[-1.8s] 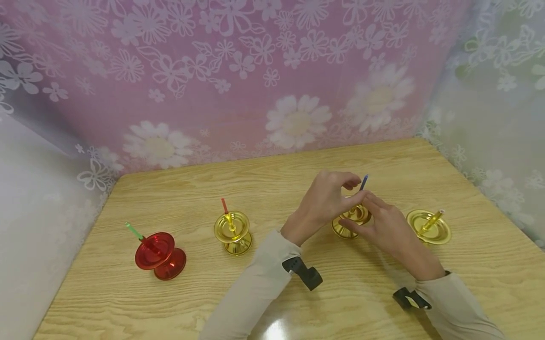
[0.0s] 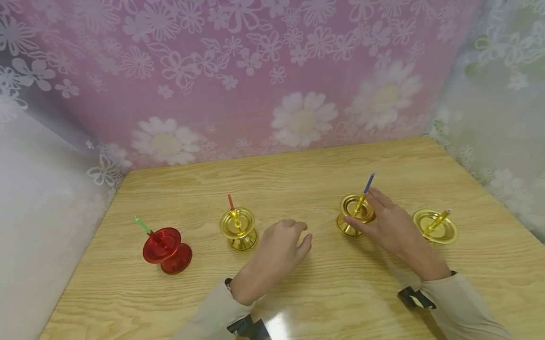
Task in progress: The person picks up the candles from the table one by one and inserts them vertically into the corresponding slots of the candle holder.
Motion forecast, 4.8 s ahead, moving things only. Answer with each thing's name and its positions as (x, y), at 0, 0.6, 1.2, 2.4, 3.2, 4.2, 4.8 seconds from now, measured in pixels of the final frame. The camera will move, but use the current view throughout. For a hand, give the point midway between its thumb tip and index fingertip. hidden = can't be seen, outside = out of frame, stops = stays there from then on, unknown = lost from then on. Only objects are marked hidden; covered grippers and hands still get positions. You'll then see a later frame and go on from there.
left hand: (313, 232) (292, 257) (272, 271) (266, 280) (267, 286) (267, 288) (265, 292)
right hand: (362, 205) (363, 205) (371, 202) (431, 192) (433, 211) (430, 219) (432, 218)

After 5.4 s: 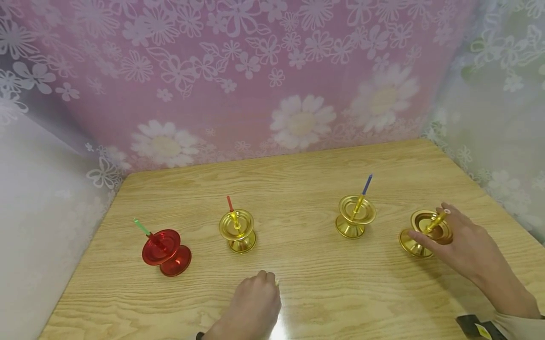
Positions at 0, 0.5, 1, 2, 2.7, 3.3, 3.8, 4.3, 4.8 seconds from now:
small yellow candle: (278, 281) (298, 277) (313, 274) (336, 265) (379, 249) (423, 232) (433, 216) (455, 203) (459, 197)
left hand: (276, 295) (298, 283) (315, 277) (334, 264) (381, 251) (424, 236) (434, 219) (459, 206) (465, 202)

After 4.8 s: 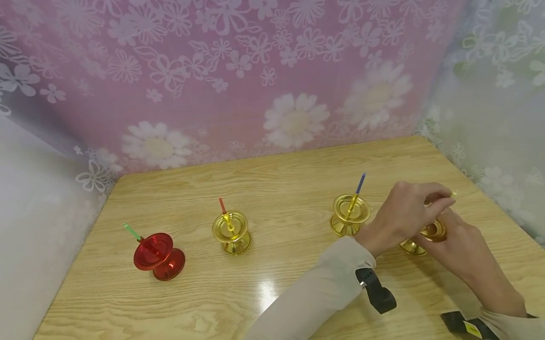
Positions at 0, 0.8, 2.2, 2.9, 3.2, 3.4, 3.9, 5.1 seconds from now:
left hand: (458, 199) (458, 194) (456, 203) (450, 205) (450, 207) (453, 207) (449, 207) (444, 213)

